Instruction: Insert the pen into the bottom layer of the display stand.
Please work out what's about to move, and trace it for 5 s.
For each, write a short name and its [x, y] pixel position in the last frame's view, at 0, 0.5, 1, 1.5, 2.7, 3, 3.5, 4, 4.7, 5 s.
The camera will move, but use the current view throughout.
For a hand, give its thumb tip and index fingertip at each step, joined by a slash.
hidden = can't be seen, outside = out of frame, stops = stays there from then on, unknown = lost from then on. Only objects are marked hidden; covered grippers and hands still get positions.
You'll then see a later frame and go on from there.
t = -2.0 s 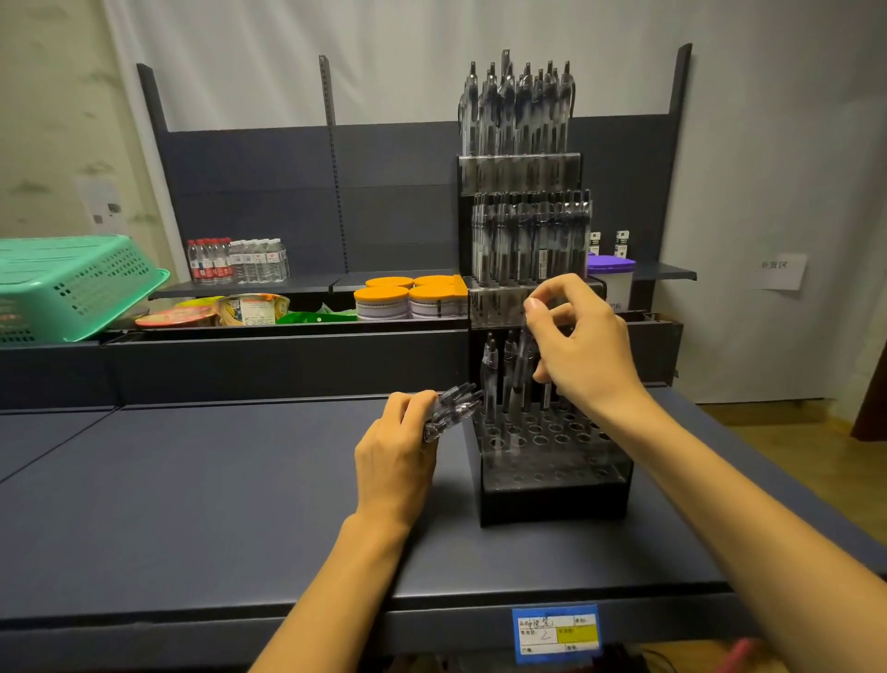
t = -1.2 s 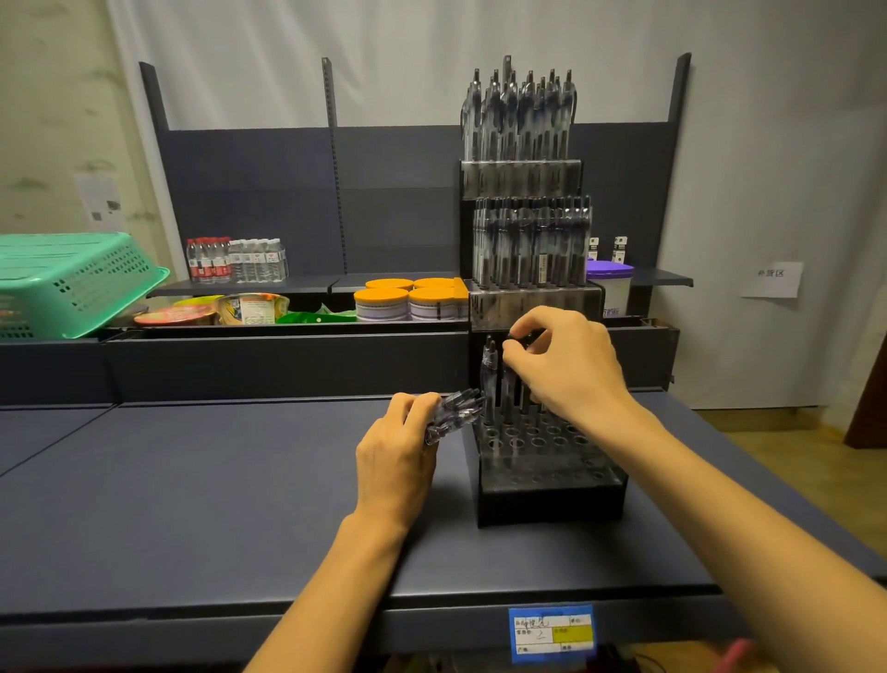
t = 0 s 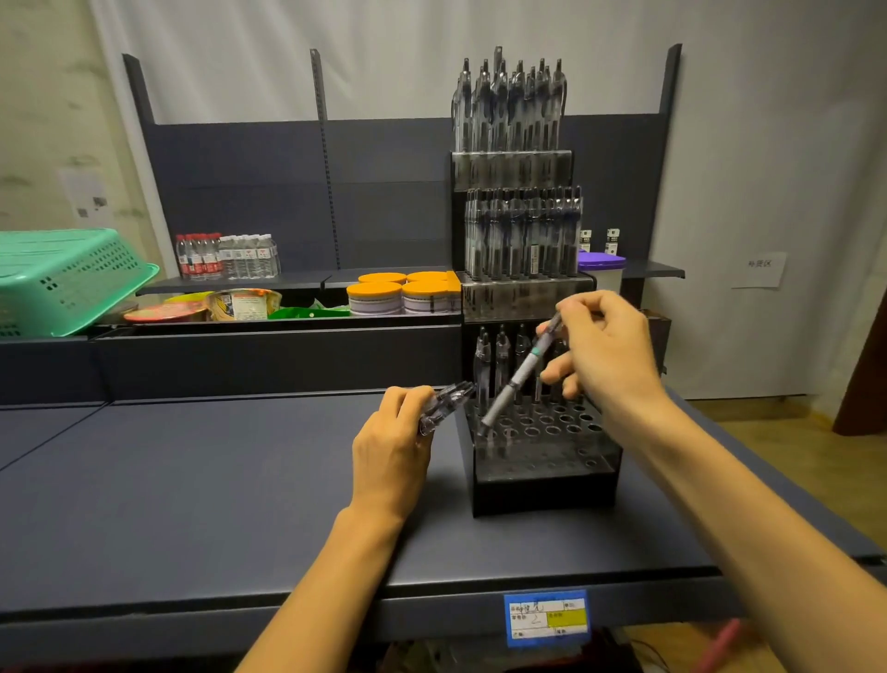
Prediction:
black gel pen: [523, 372] [546, 349] [521, 370] [521, 379] [521, 373] [521, 371] [521, 371] [521, 371] hidden hidden
black gel pen: hidden hidden hidden hidden [498, 385] [561, 355] [567, 357] [545, 368] hidden hidden
left hand: [427, 422]/[432, 392] [429, 420]/[431, 392] [429, 419]/[431, 393] [433, 420]/[436, 393] [428, 416]/[427, 404] [428, 418]/[429, 408] stops
right hand: [569, 300]/[557, 310] [567, 280]/[564, 292] [512, 310]/[519, 323] [509, 328]/[522, 334] [545, 315]/[544, 336] [600, 276]/[595, 294] [596, 288]/[594, 301] [542, 315]/[541, 326] [481, 380]/[485, 383] [468, 398]/[465, 401]

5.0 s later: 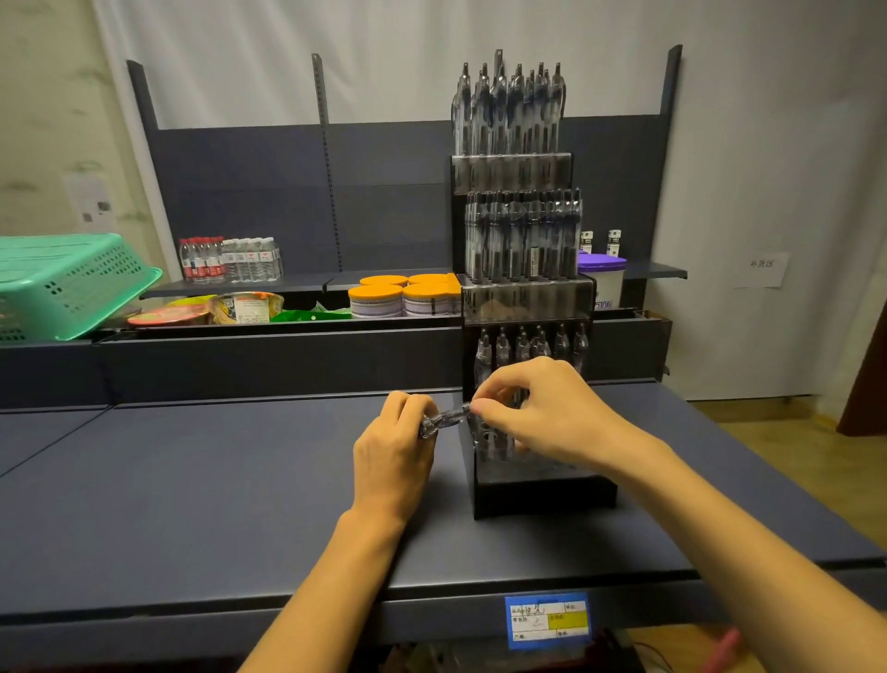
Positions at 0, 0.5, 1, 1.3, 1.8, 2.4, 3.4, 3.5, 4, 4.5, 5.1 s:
black gel pen: [453, 415] [462, 412] [542, 360] [602, 352] [569, 361] [542, 379] hidden hidden hidden hidden hidden
black gel pen: hidden hidden hidden hidden hidden hidden [458, 416] [465, 410] [547, 362] [603, 355] [590, 369]
right hand: [468, 400]/[466, 404] [481, 394]/[478, 402] [589, 293]/[584, 307] [637, 272]/[630, 285] [570, 297]/[566, 308] [538, 337]/[550, 343] [482, 398]/[478, 404] [491, 386]/[487, 394] [590, 291]/[587, 305] [627, 270]/[624, 281] [595, 308]/[595, 322]

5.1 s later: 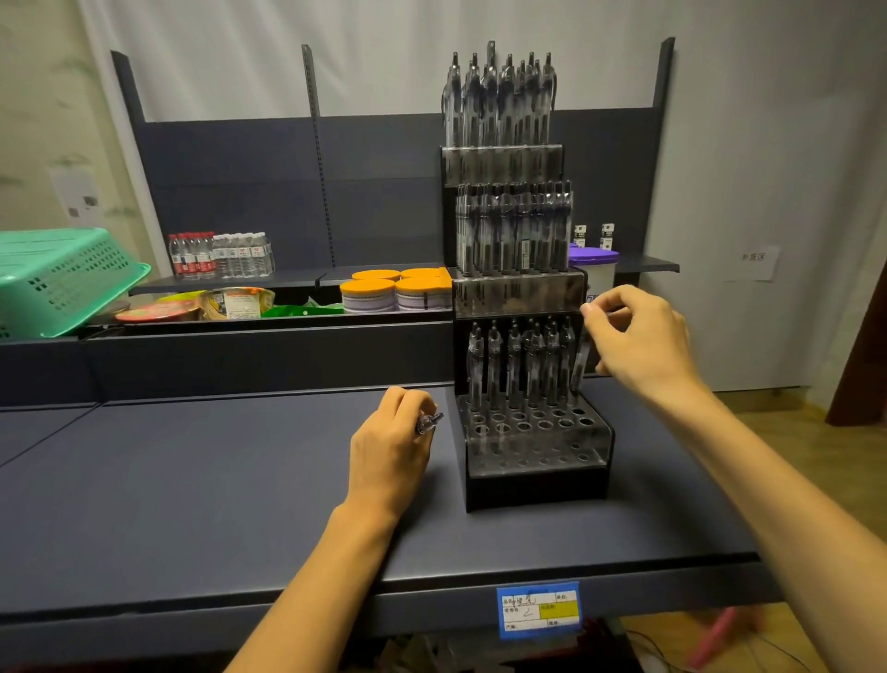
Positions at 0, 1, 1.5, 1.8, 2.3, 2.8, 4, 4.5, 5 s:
black gel pen: hidden [429, 424] [439, 416] [486, 390] [610, 346] [588, 362] hidden hidden hidden
left hand: [426, 418]/[425, 414] [432, 422]/[429, 415] [439, 411]/[429, 414] [428, 427]/[420, 421] [419, 441]/[412, 432] [420, 423]/[414, 416] [398, 433]/[388, 424] [165, 455]/[158, 447] outside
right hand: [586, 300]/[586, 315] [432, 408]/[438, 410] [454, 401]/[452, 410] [538, 339]/[526, 340] [638, 276]/[628, 276] [592, 287]/[584, 293] [516, 319]/[521, 318] [213, 385]/[229, 376] outside

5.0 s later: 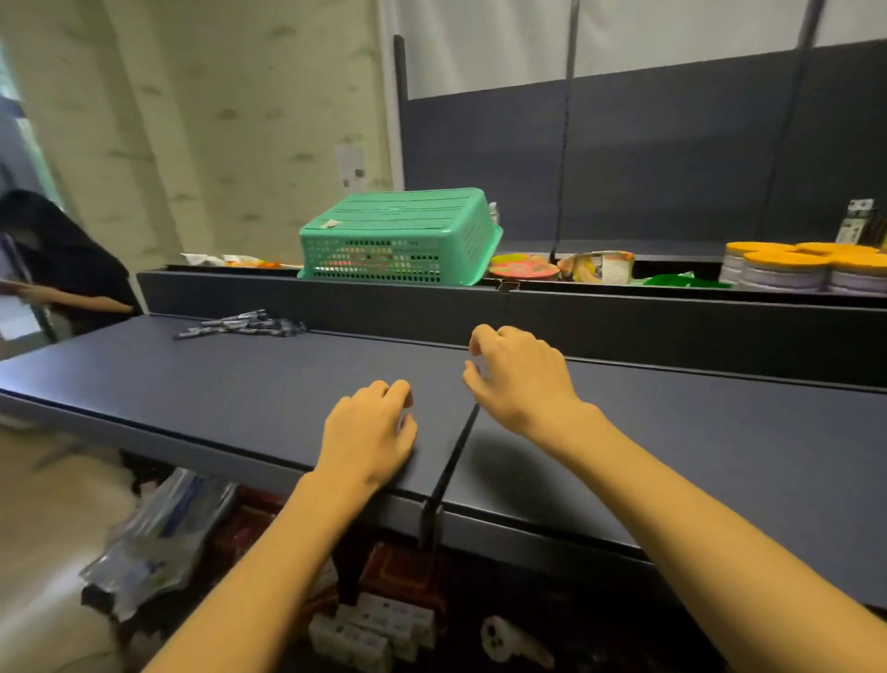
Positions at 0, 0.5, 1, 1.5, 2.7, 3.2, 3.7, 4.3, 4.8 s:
large bunch of black gel pens: [241, 326] [241, 326] [241, 326] [249, 326] [258, 331] [256, 332] [262, 333] [282, 336] [284, 335]
left hand: [410, 412]/[403, 403] [276, 365]/[274, 358] [216, 334]/[219, 319] [225, 330]/[232, 308] [220, 331]/[242, 313] [223, 328]/[235, 325] [230, 331]/[252, 319] [253, 345]/[287, 317] [255, 346]/[287, 321]
right hand: [466, 357]/[477, 350] [330, 323]/[338, 322] [284, 314]/[295, 314] [280, 329]/[288, 328] [281, 327]/[287, 332] [278, 329]/[282, 333] [280, 330]/[284, 334] [287, 322]/[289, 327] [288, 322]/[292, 326]

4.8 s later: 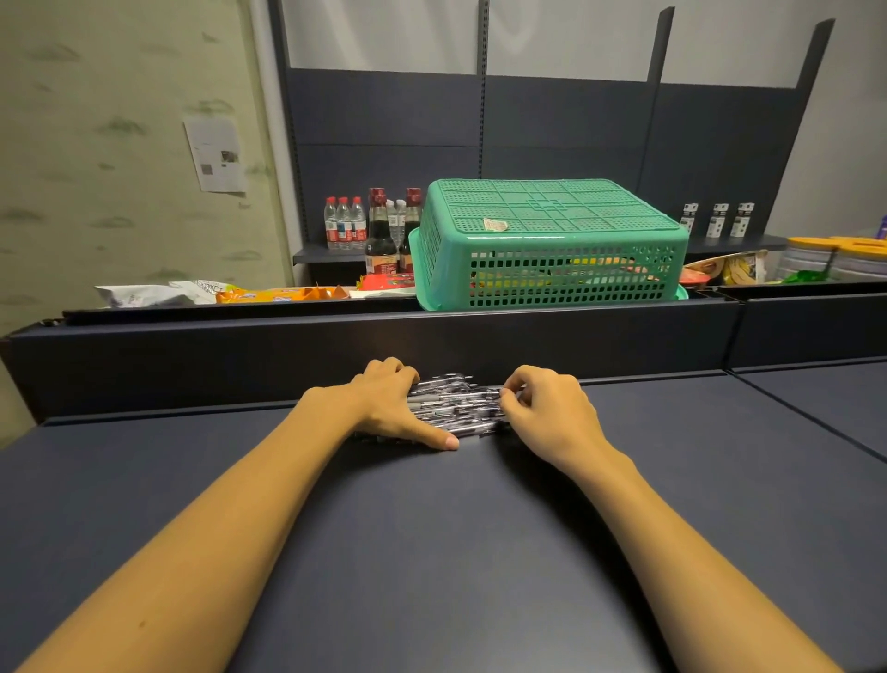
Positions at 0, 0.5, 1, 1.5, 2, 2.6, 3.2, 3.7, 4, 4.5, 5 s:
large bunch of black gel pens: [446, 407] [452, 411] [445, 411] [436, 397] [434, 394] [716, 447] outside outside outside outside outside
left hand: [455, 440]/[418, 382] [461, 440]/[429, 401] [441, 447]/[424, 416] [429, 420]/[424, 385] [424, 414]/[425, 371] [716, 464]/[722, 416] outside outside outside outside outside
right hand: [505, 387]/[503, 393] [512, 374]/[511, 379] [517, 372]/[517, 377] [515, 374]/[515, 378] [543, 375]/[543, 379] outside outside outside outside outside outside

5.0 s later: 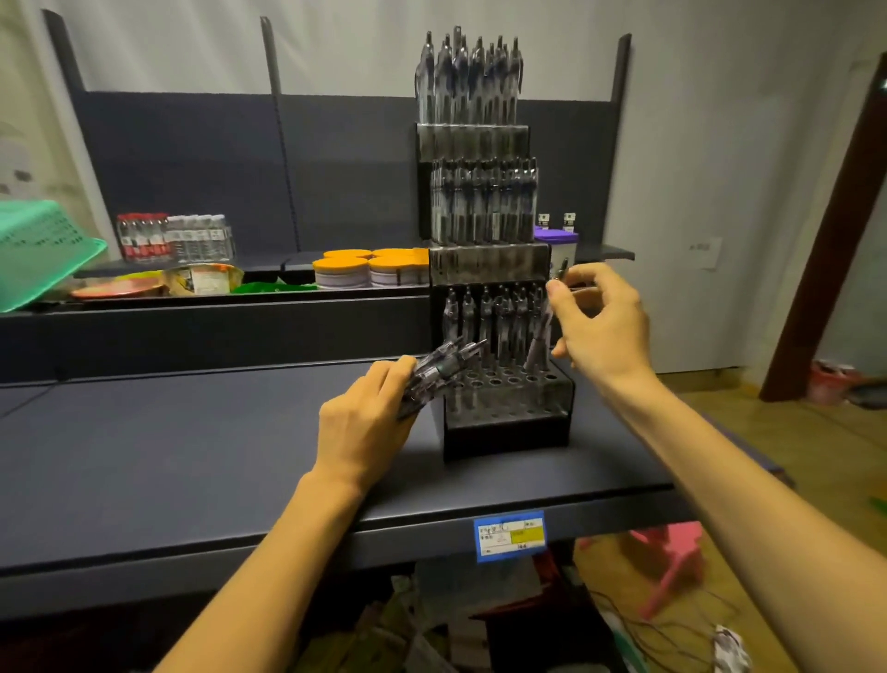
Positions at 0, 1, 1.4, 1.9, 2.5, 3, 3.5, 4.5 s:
black gel pen: hidden [440, 363] [460, 339] [524, 307] [511, 333] [499, 339] hidden hidden
black gel pen: hidden hidden hidden hidden hidden hidden [439, 358] [524, 312]
right hand: [556, 279]/[558, 279] [465, 338]/[464, 350] [503, 300]/[499, 308] [557, 245]/[560, 249] [507, 279]/[516, 288] [491, 303]/[509, 288] [448, 329]/[451, 346] [568, 237]/[561, 252]

